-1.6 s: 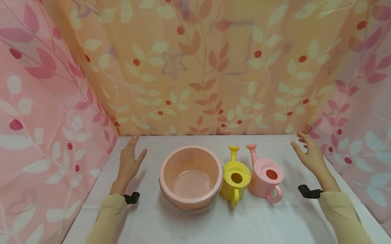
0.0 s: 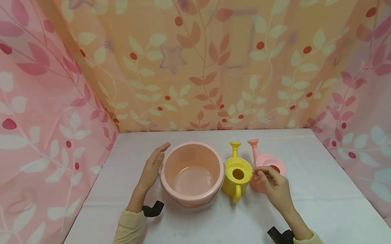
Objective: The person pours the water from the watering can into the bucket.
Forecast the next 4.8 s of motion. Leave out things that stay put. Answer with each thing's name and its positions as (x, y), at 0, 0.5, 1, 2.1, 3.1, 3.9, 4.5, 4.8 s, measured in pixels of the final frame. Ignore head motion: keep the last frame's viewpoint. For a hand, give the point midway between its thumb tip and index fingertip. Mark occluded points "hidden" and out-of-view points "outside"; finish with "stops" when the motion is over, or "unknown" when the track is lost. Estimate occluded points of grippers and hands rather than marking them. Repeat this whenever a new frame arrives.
yellow watering can: (237, 178) (237, 178) (237, 177) (237, 174) (237, 174) (242, 172) (249, 166) (251, 166)
right hand: (257, 173) (247, 188) (236, 195) (240, 192) (249, 188) (257, 184) (270, 177) (274, 173)

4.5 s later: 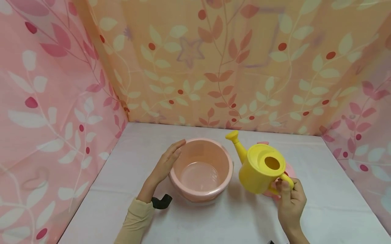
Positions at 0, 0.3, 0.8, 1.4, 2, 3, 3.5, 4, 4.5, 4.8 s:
right hand: (282, 181) (286, 178) (287, 174) (282, 173) (282, 169) (278, 163) (278, 161) (277, 160) stops

